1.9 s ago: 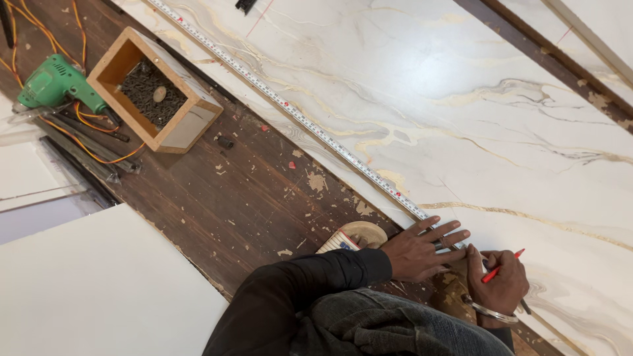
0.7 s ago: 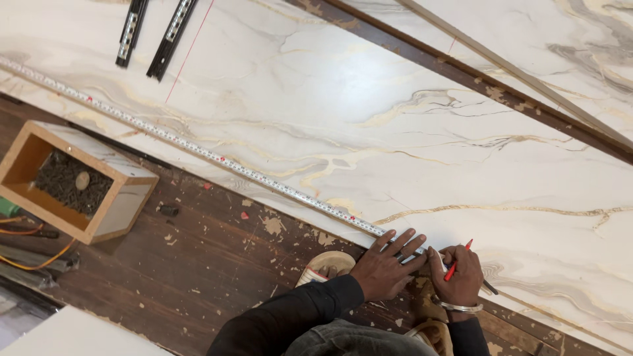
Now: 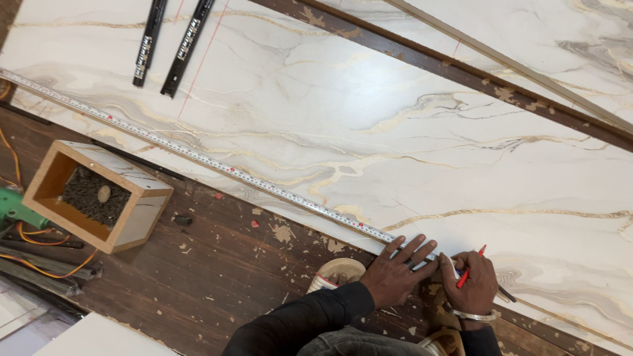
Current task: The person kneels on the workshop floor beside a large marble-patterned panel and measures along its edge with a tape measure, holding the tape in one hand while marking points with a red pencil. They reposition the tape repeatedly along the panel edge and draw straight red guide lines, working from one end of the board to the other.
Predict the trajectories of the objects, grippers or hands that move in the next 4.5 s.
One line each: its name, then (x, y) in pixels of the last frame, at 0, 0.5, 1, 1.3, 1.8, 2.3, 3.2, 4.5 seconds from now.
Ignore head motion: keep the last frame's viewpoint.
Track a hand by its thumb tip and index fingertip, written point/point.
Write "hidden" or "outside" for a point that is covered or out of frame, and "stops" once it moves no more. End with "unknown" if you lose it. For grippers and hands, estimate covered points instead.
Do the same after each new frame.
tape measure with yellow and white case: (232, 170) (240, 170) (244, 167) (236, 171) (245, 167) (247, 165) (253, 167) (251, 176)
red pencil: (470, 268) (476, 267) (460, 263) (453, 257) (464, 253) (491, 258) hidden (316, 196)
left hand: (412, 282)/(434, 263) (415, 288)/(440, 262) (393, 237)/(405, 228) (367, 237)/(358, 217) (376, 237)/(374, 213) (427, 289)/(438, 247) (437, 305)/(450, 257) (448, 299)/(454, 260)
right hand: (442, 256)/(458, 269) (447, 256)/(463, 266) (433, 255)/(448, 261) (424, 257)/(440, 261) (438, 249)/(452, 257) (461, 255)/(477, 260) (470, 216)/(467, 206) (309, 192)/(297, 188)

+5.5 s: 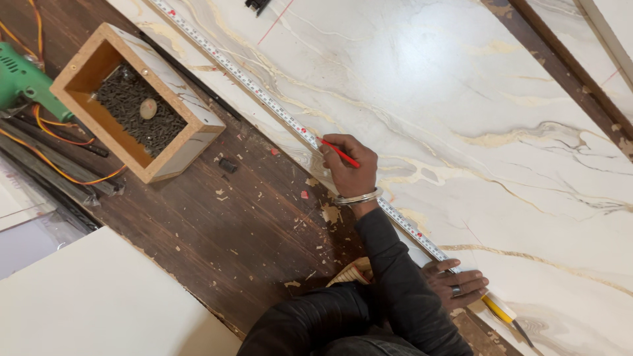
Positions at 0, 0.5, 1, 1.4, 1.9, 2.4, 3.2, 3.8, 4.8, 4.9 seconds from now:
tape measure with yellow and white case: (304, 131) (303, 131) (302, 132) (302, 131) (302, 131) (300, 130) (286, 122) stops
red pencil: (339, 152) (337, 153) (336, 153) (337, 152) (338, 151) (372, 156) (412, 216) (420, 214) (624, 238) outside
left hand: (486, 307)/(501, 288) (486, 320)/(500, 287) (485, 316)/(502, 287) (485, 314)/(502, 287) (482, 309)/(496, 288) (468, 319)/(486, 289) (451, 324)/(461, 298) (450, 323)/(469, 293) (449, 341)/(472, 284) (449, 340)/(472, 283)
right hand: (326, 146)/(325, 138) (324, 148)/(322, 137) (325, 148)/(322, 138) (325, 147)/(324, 137) (324, 146)/(322, 136) (361, 152)/(356, 144) (400, 210)/(398, 199) (405, 205)/(404, 196) (571, 219)/(570, 200) (589, 238)/(586, 217)

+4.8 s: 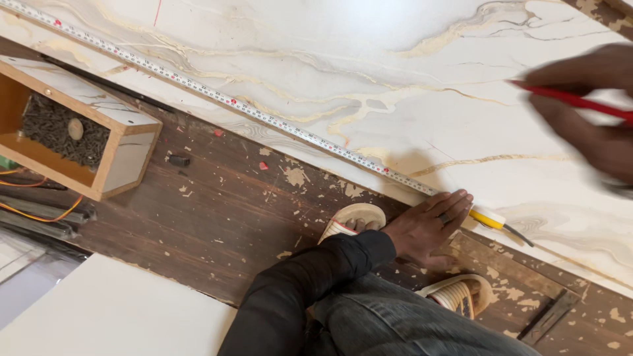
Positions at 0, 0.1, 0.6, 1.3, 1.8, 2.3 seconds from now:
red pencil: (574, 100) (613, 110) (399, 176) (393, 173) stops
left hand: (455, 265)/(465, 204) (456, 263)/(464, 202) (429, 267)/(454, 227) (428, 270)/(424, 253) (425, 271)/(430, 244) (425, 271)/(428, 247)
right hand: (517, 99)/(511, 79) (543, 113)/(535, 92) (388, 175)/(383, 164) (379, 168)/(376, 158) stops

